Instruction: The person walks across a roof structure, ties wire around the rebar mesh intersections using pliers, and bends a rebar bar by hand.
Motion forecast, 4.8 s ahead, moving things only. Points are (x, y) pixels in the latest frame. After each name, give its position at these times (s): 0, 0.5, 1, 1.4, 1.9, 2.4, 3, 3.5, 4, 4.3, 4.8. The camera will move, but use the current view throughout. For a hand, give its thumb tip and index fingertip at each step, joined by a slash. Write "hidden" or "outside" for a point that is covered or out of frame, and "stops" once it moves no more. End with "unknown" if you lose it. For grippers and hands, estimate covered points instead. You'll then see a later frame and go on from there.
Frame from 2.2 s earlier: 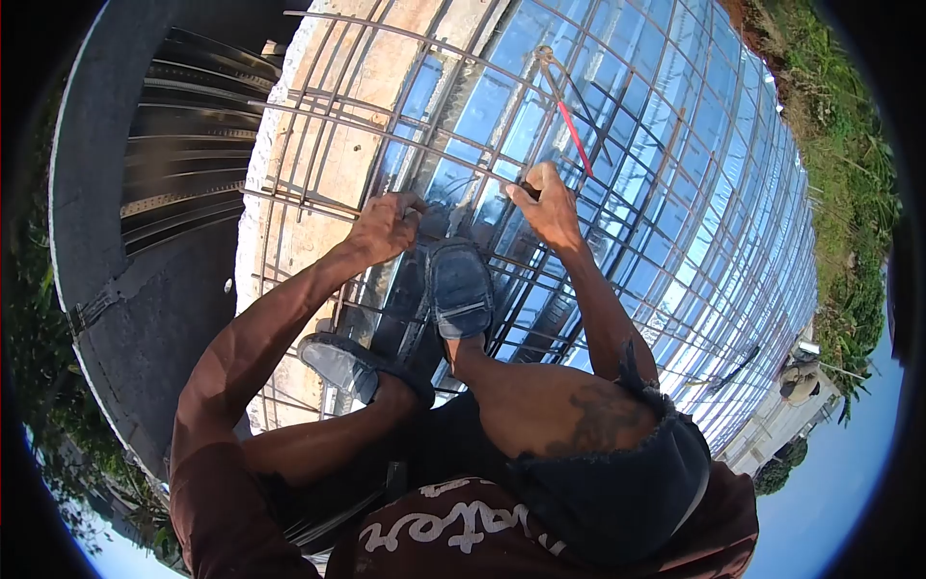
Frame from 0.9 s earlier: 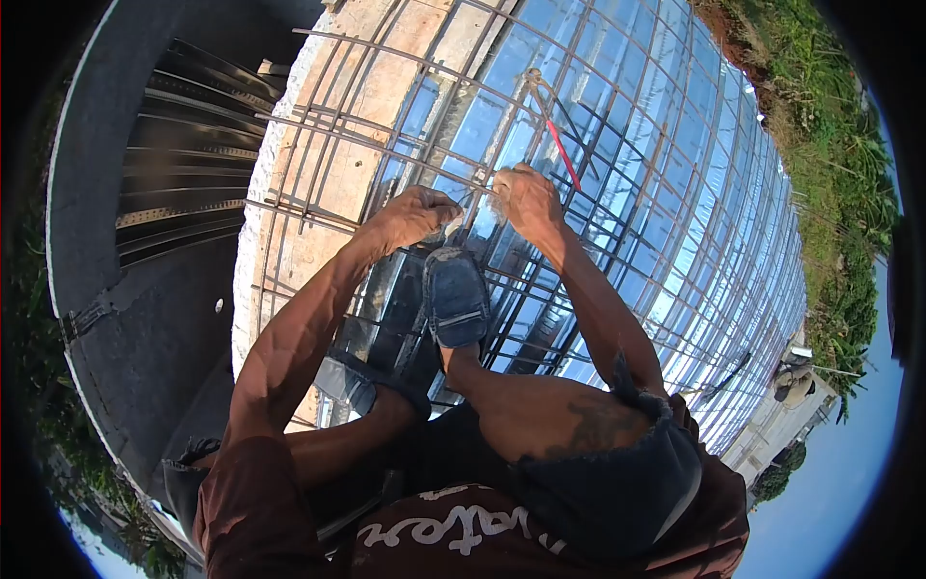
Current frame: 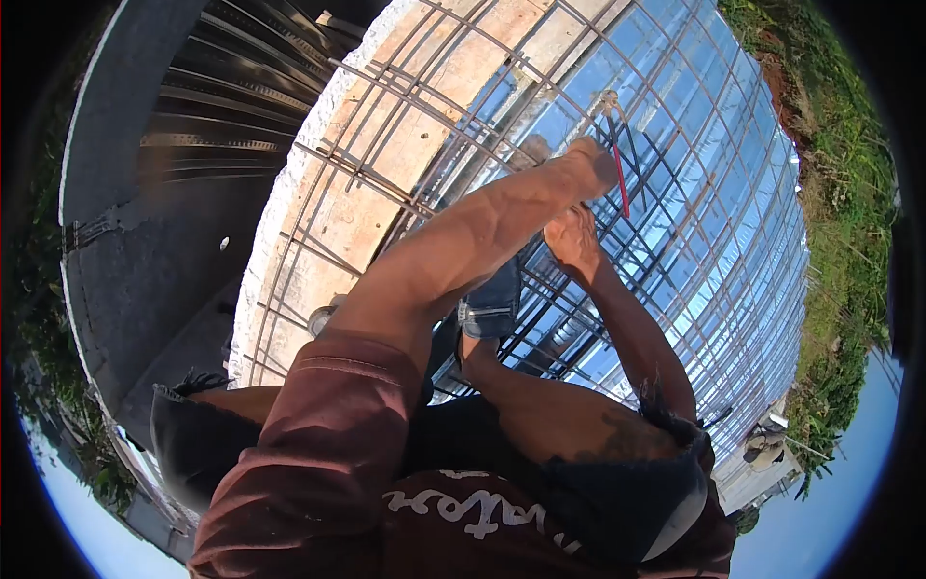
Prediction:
tie-wire pliers with one red handle: (619, 148) (619, 148) (620, 139) (606, 204) (594, 217) (579, 210) (557, 241) (594, 260) (596, 210) (577, 220) (600, 218)
thin steel tie wire: (567, 195) (547, 175) (540, 204) (567, 231) (540, 210) (544, 212) hidden hidden hidden hidden hidden
left hand: (586, 186)/(584, 189) (694, 255)/(691, 242) (535, 205)/(515, 225) (549, 219)/(554, 216) (538, 234)/(540, 216) (542, 228)/(549, 216) (567, 204)/(579, 210) (589, 218)/(590, 230) (580, 179)/(590, 191) (557, 173)/(589, 187) (583, 183)/(591, 192)
right hand: (547, 208)/(545, 204) (546, 188)/(546, 188) (620, 175)/(635, 161) (630, 244)/(625, 229) (629, 248)/(619, 240) (606, 232)/(618, 219) (551, 259)/(547, 274) (596, 282)/(598, 282) (618, 246)/(625, 221) (583, 247)/(590, 267) (623, 248)/(632, 249)

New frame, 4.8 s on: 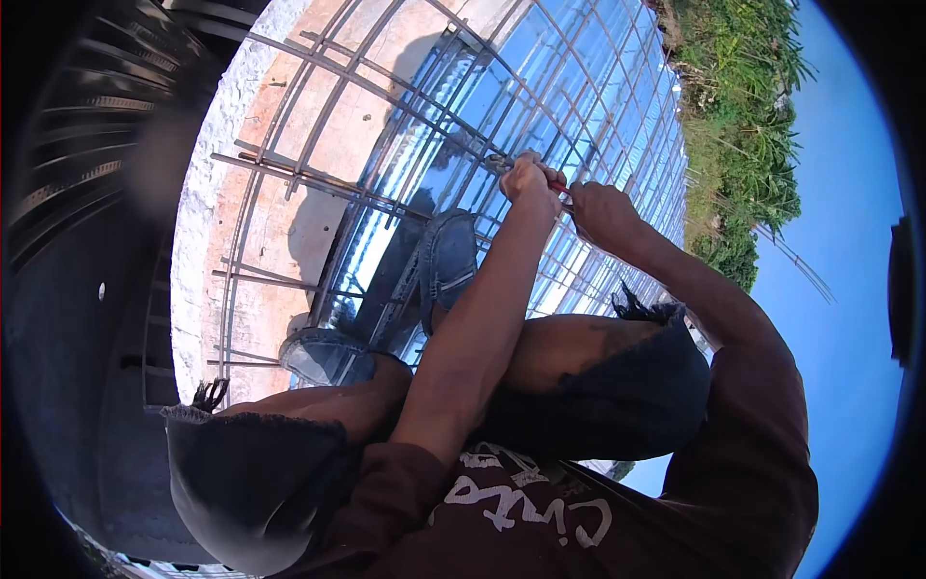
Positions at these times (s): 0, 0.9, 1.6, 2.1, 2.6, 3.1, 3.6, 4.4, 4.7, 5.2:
tie-wire pliers with one red handle: (547, 179) (546, 181) (539, 187) (579, 240) (549, 226) (583, 233) stops
thin steel tie wire: hidden hidden hidden (589, 170) (535, 173) (569, 242) (556, 268) (520, 258) (540, 262) (519, 258)
left hand: (528, 148)/(537, 156) (518, 149)/(524, 153) (514, 157)/(519, 164) (599, 168)/(592, 186) (551, 159)/(517, 175) (570, 237)/(567, 240) (556, 274)/(548, 277) (510, 235)/(504, 235) (518, 240)/(512, 239) (519, 265)/(511, 267)
right hand: (576, 206)/(583, 205) (579, 217)/(593, 217) (582, 204)/(589, 217) (603, 245)/(578, 243) (593, 249)/(570, 263) (591, 260)/(599, 247) (565, 267)/(558, 263) (528, 278)/(531, 272) (563, 277)/(564, 267) (528, 257)/(524, 253)

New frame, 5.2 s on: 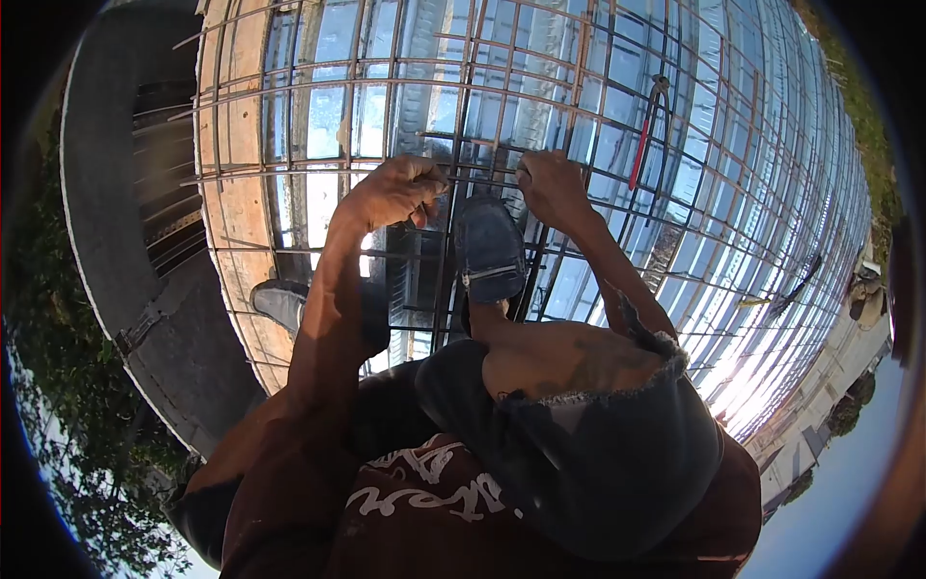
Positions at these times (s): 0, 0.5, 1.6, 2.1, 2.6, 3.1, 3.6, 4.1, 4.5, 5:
tie-wire pliers with one red handle: (653, 127) (653, 127) (653, 127) (653, 127) (653, 127) (654, 126) (657, 134) (560, 189) (536, 181) (548, 198)
thin steel tie wire: (483, 174) (492, 167) (506, 157) (511, 153) (531, 152) (479, 156) (525, 189) (509, 194) (495, 187) hidden
left hand: (444, 181)/(445, 187) (456, 184)/(455, 198) (496, 175)/(498, 161) (510, 154)/(519, 136) (589, 181)/(587, 172) (479, 145)/(467, 158) (530, 208)/(528, 206) (511, 225)/(515, 218) (508, 221)/(510, 211) (446, 177)/(536, 181)
right hand: (524, 173)/(527, 170) (530, 162)/(521, 156) (506, 166)/(508, 156) (502, 178)/(505, 166) (483, 172)/(479, 160) (638, 127)/(669, 127) (658, 173)/(654, 162) (570, 213)/(562, 204) (544, 211)/(536, 202) (536, 223)/(543, 235)

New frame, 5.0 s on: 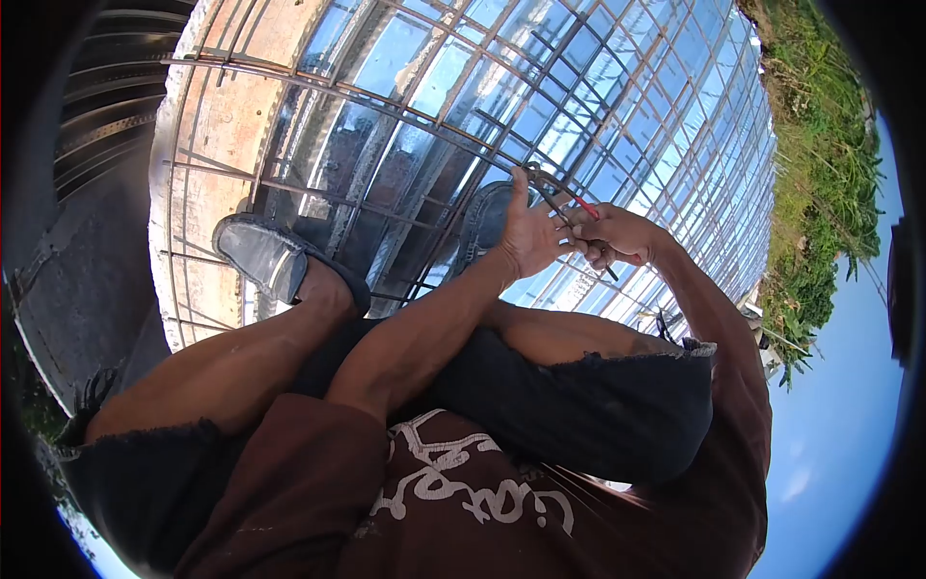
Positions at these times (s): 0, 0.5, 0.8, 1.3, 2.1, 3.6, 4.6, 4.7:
tie-wire pliers with one red handle: (566, 207) (579, 166) (577, 180) (582, 183) (575, 207) (588, 196) (638, 223) (660, 226)
thin steel tie wire: hidden hidden hidden hidden hidden hidden (608, 178) (615, 208)
left hand: (521, 168)/(577, 196) (561, 148)/(569, 148) (560, 155)/(566, 161) (566, 159)/(568, 163) (558, 170)/(562, 181) (560, 164)/(572, 169) (614, 163)/(592, 192) (621, 195)/(596, 223)
right hand: (575, 230)/(575, 240) (630, 173)/(631, 159) (614, 187)/(625, 189) (619, 202)/(620, 174) (602, 233)/(610, 235) (603, 220)/(611, 218) (621, 238)/(633, 225) (631, 232)/(642, 218)

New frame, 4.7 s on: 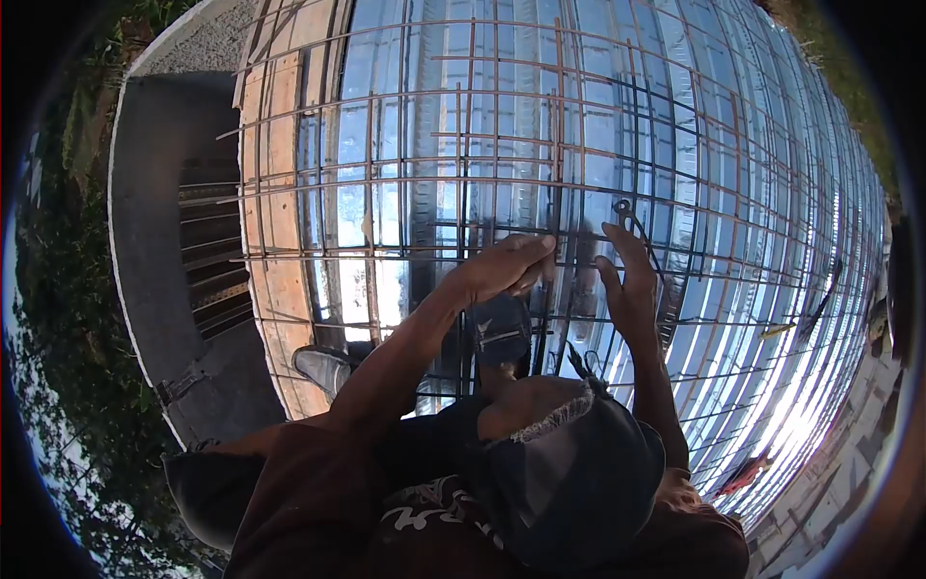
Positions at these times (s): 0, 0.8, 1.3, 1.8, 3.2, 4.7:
thin steel tie wire: (554, 248) (520, 258) (459, 169) (491, 145) (516, 130) (521, 151)
left hand: (548, 232)/(544, 274) (494, 274)/(503, 280) (433, 210)/(442, 212) (463, 167)/(474, 170) (507, 121)/(517, 115) (488, 139)/(517, 149)
right hand: (605, 261)/(612, 238) (541, 248)/(538, 249) (495, 149)/(513, 149) (524, 122)/(520, 122) (506, 142)/(501, 139) (638, 260)/(643, 259)

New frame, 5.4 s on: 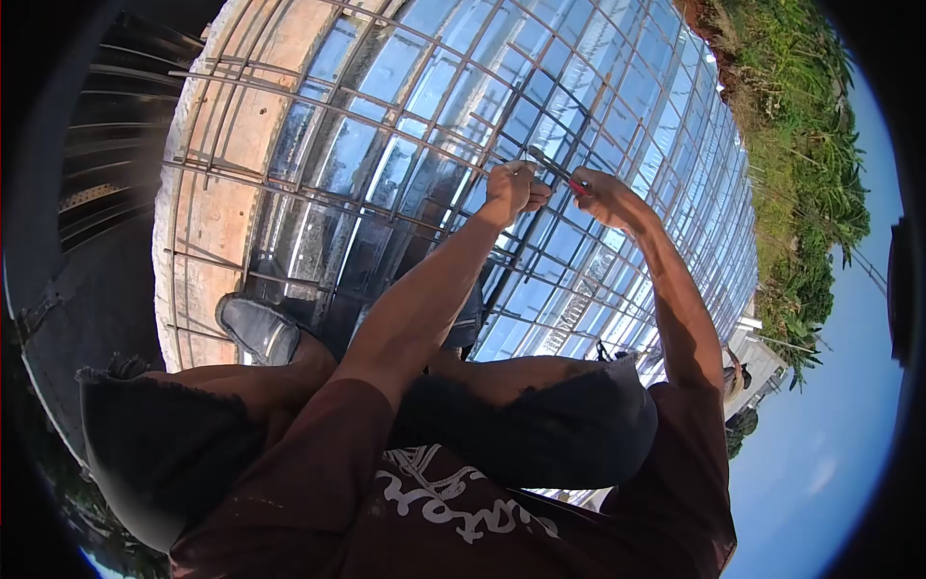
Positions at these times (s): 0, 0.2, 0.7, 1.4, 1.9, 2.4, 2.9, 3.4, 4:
tie-wire pliers with one red handle: (561, 172) (559, 169) (547, 162) (559, 196) (572, 182) (576, 149) (583, 147) (576, 176) (580, 179)
left hand: (533, 167)/(540, 171) (531, 166)/(539, 169) (535, 164)/(544, 172) (556, 162)/(568, 176) (565, 152)/(568, 157) (563, 132)/(567, 134) (568, 133)/(573, 135) (570, 147)/(572, 147) (574, 157)/(572, 164)
right hand: (578, 200)/(581, 197) (574, 196)/(576, 191) (566, 178)/(568, 179) (554, 203)/(553, 215) (589, 195)/(589, 196) (605, 170)/(603, 147) (614, 145)/(623, 148) (598, 200)/(606, 198) (595, 217)/(605, 211)

